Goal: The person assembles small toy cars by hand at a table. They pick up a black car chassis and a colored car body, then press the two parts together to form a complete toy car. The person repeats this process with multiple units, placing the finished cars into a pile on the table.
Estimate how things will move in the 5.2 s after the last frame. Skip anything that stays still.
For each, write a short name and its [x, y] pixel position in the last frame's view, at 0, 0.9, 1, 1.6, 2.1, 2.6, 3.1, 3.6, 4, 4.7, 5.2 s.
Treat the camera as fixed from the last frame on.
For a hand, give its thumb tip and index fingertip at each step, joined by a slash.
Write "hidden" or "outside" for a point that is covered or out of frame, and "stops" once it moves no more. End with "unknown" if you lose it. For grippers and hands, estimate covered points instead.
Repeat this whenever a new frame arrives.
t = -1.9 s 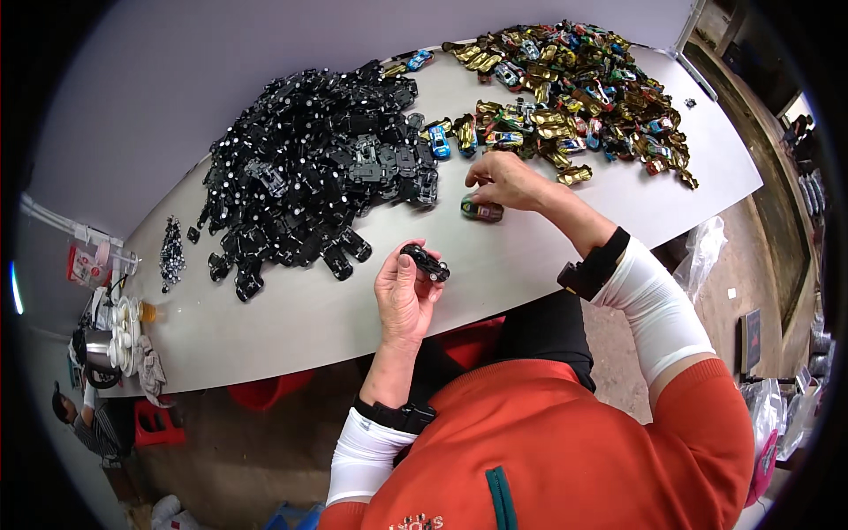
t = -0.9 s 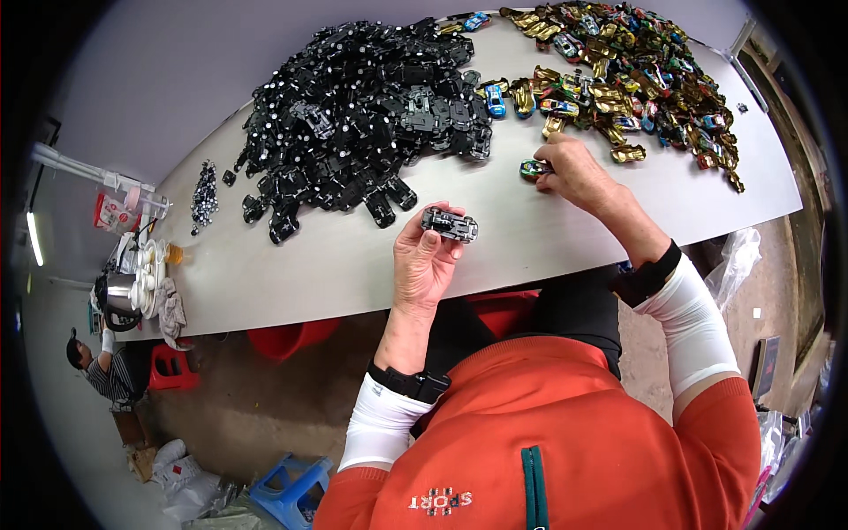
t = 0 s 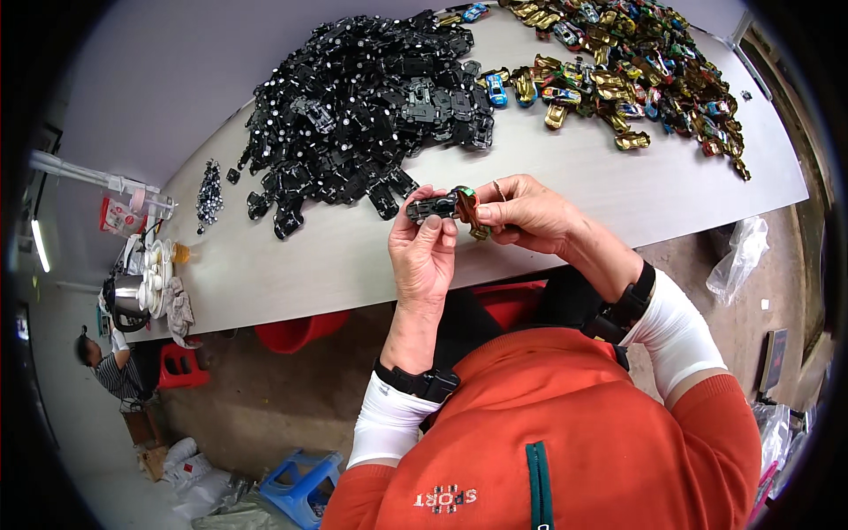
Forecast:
black toy car chassis: [432, 208] [459, 214] [463, 213] [471, 215] [470, 224] [471, 225] [478, 224] [470, 220] [466, 222] [455, 229] [463, 235]
green and white toy car body: [470, 211] [479, 200] [478, 202] [478, 213] [472, 222] [473, 221] [477, 219] [471, 212] [466, 216] [463, 222] [473, 229]
small black-handled screwdriver: hidden [507, 198] [508, 201] [515, 215] hidden hidden hidden [523, 223] [516, 226] [509, 249] [513, 253]
left hand: [434, 217]/[427, 188] [464, 224]/[456, 192] [471, 226]/[463, 193] [477, 225]/[475, 197] [477, 241]/[474, 205] [479, 243]/[475, 201] [495, 228]/[488, 193] [463, 218]/[461, 188] [467, 224]/[458, 207] [448, 220]/[448, 215] [464, 225]/[459, 222]
right hand: [479, 210]/[466, 209] [488, 215]/[484, 200] [488, 219]/[482, 201] [494, 227]/[474, 193] [491, 237]/[467, 207] [491, 237]/[468, 202] [499, 230]/[476, 204] [491, 242]/[489, 204] [488, 235]/[479, 214] [493, 230]/[484, 245] [497, 242]/[498, 252]

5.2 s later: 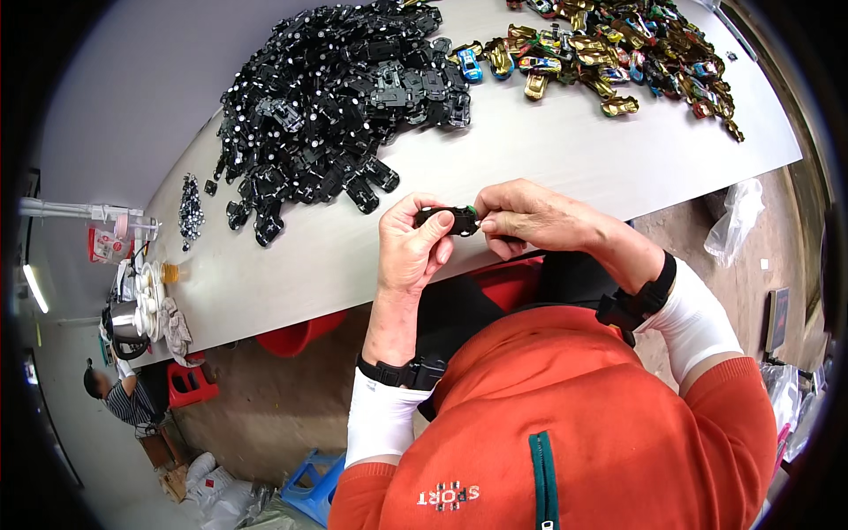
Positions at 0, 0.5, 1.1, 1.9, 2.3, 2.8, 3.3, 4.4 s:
black toy car chassis: [448, 221] [452, 215] [443, 195] [463, 233] [459, 231] [463, 237] hidden hidden
green and white toy car body: [458, 213] [463, 208] [446, 187] [466, 225] [462, 224] [468, 227] hidden hidden
green and red toy car body with gold underside: [619, 106] [619, 106] [619, 106] [619, 106] [619, 106] [619, 106] [617, 107] [545, 117]
small black-handled screwdriver: [504, 236] hidden hidden hidden hidden [524, 217] [627, 115] hidden
left hand: [449, 211]/[443, 208] [457, 206]/[450, 203] [429, 186]/[430, 183] [462, 226]/[472, 226] [460, 220]/[470, 222] [466, 224]/[480, 233] [492, 267]/[480, 248] [375, 180]/[369, 173]
right hand: [485, 226]/[488, 236] [485, 223]/[493, 233] [479, 210]/[479, 224] [485, 229]/[486, 228] [488, 226]/[484, 229] [513, 197]/[508, 207] [623, 120]/[619, 110] [550, 139]/[542, 118]

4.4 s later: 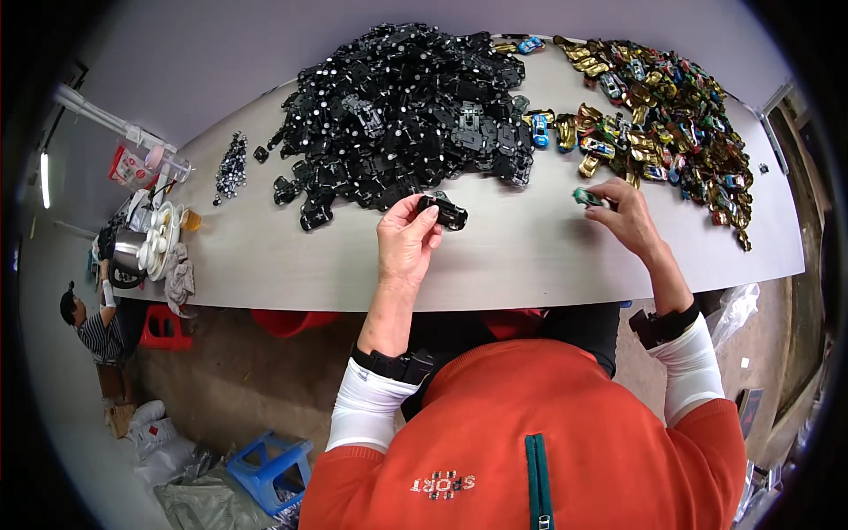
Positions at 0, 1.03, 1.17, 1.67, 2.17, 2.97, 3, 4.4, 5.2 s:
black toy car chassis: [443, 212] [458, 235] [458, 236] [456, 238] [464, 244] [478, 249] [479, 249] [485, 248] [499, 265]
green and red toy car body with gold underside: [591, 199] [507, 228] [508, 228] [498, 231] [480, 239] [476, 243] [477, 243] [481, 244] [500, 260]
left hand: [436, 207]/[431, 199] [449, 237]/[461, 215] [447, 238]/[456, 216] [449, 242]/[453, 219] [459, 248]/[457, 222] [479, 255]/[481, 229] [480, 256]/[482, 229] [504, 259]/[490, 227] [487, 261]/[490, 249]
right hand: [588, 216]/[587, 196] [507, 243]/[508, 217] [508, 243]/[509, 217] [498, 240]/[497, 228] [485, 254]/[488, 238] [487, 267]/[477, 228] [488, 269]/[478, 229] [498, 262]/[490, 229] [507, 269]/[495, 247]

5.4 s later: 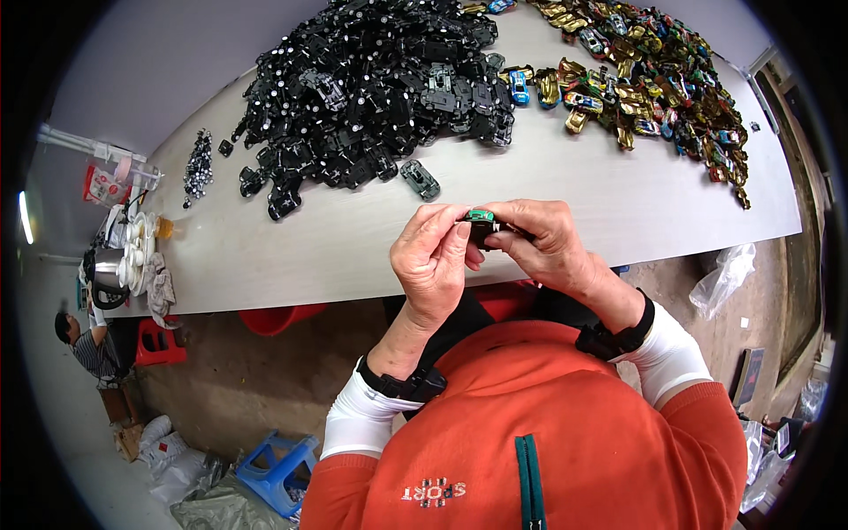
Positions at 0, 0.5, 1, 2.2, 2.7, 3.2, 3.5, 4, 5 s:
black toy car chassis: [481, 229] [482, 237] [488, 247] [486, 230] [468, 223] [483, 240] [481, 245] [455, 218] [490, 227]
green and red toy car body with gold underside: [481, 217] [482, 232] [487, 241] [486, 223] [472, 214] [482, 224] [485, 224] [507, 206] [491, 220]
small black-handled screwdriver: [517, 231] [525, 234] hidden hidden [531, 211] [534, 211] [536, 211] [539, 211] [535, 238]
left hand: [470, 226]/[469, 208] [484, 252]/[480, 213] [468, 249]/[479, 212] [486, 233]/[485, 199] [438, 201]/[452, 188] [476, 222]/[474, 203] [470, 221]/[476, 206] [433, 213]/[438, 182] [491, 239]/[484, 200]
right hand: [491, 240]/[480, 209] [492, 252]/[484, 209] [491, 264]/[481, 214] [494, 246]/[481, 193] [494, 219]/[485, 190] [487, 247]/[496, 217] [504, 235]/[499, 215] [506, 219]/[511, 189] [495, 253]/[492, 205]

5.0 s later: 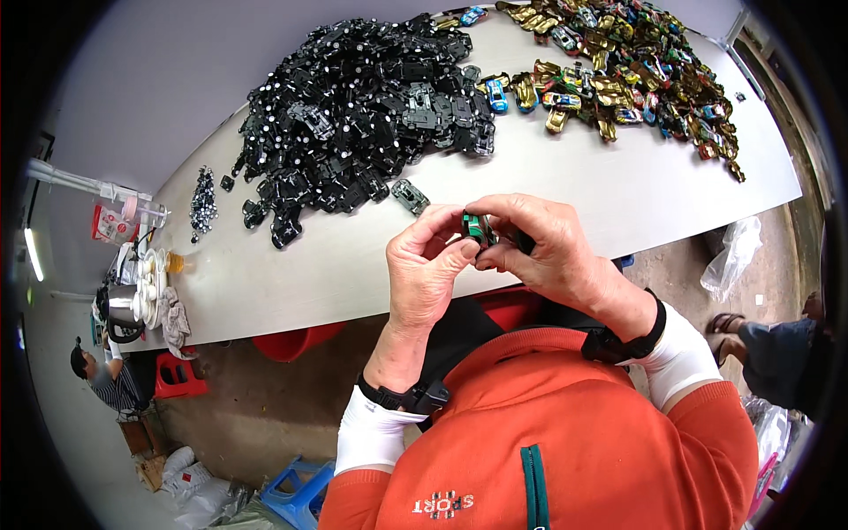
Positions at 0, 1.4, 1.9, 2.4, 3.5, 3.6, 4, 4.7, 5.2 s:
black toy car chassis: [476, 235] [468, 230] [457, 233] [460, 243] [457, 230] [450, 219] [464, 251] [472, 262] [474, 270]
green and red toy car body with gold underside: [476, 228] [468, 224] [466, 226] [471, 236] [452, 220] [448, 206] [464, 238] [475, 246] [476, 255]
left hand: [477, 246]/[468, 210] [467, 229]/[460, 220] [443, 228]/[447, 220] [454, 236]/[455, 234] [458, 223]/[450, 214] [452, 218]/[446, 206] [464, 245]/[470, 234] [473, 248]/[480, 242] [475, 253]/[483, 248]
right hand: [484, 259]/[472, 214] [484, 246]/[479, 227] [503, 222]/[500, 238] [491, 243]/[487, 247] [483, 230]/[471, 228] [475, 235]/[465, 237] [493, 237]/[480, 238] [490, 240]/[485, 243] [487, 244]/[487, 245]

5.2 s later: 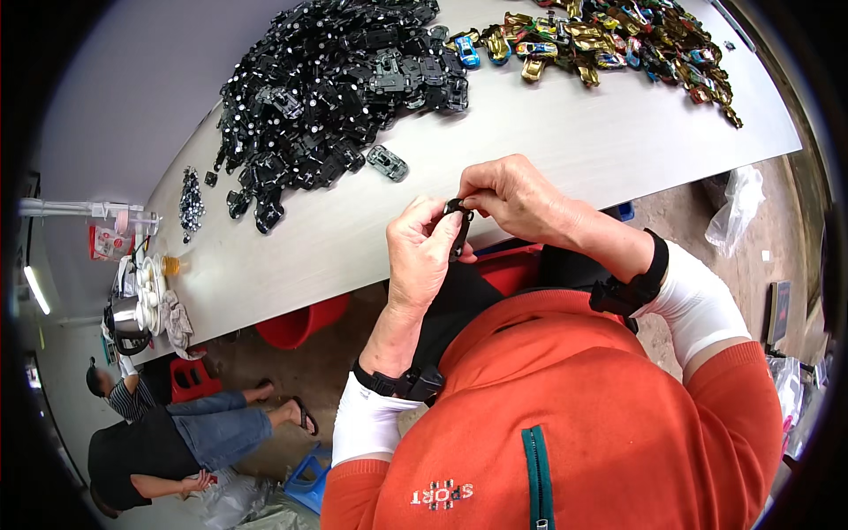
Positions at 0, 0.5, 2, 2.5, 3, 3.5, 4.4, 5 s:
black toy car chassis: [387, 163] [387, 163] [388, 155] [411, 171] [394, 177] [387, 185] [401, 199] [423, 205]
multicolored toy car body with gold underside: [533, 69] [533, 69] [533, 69] [485, 133] [426, 158] [428, 165] [403, 191] [425, 200]
orange, blue and white toy car body: [537, 49] [537, 49] [533, 62] [525, 64] stops
small black-handled screwdriver: hidden hidden hidden [510, 123] [472, 166] [480, 165] [473, 175] [469, 183]
left hand: [456, 212]/[465, 206] [462, 209]/[469, 206] [397, 166]/[375, 158] [430, 176]/[423, 170] [417, 191]/[389, 161] [389, 193]/[384, 167] [419, 206]/[404, 174] [436, 204]/[430, 172]
right hand: [468, 200]/[468, 202] [476, 198]/[472, 202] [531, 83]/[537, 76] [487, 142]/[477, 130] [444, 148]/[433, 158] [439, 177]/[430, 157] [434, 203]/[393, 170] [441, 214]/[408, 160]

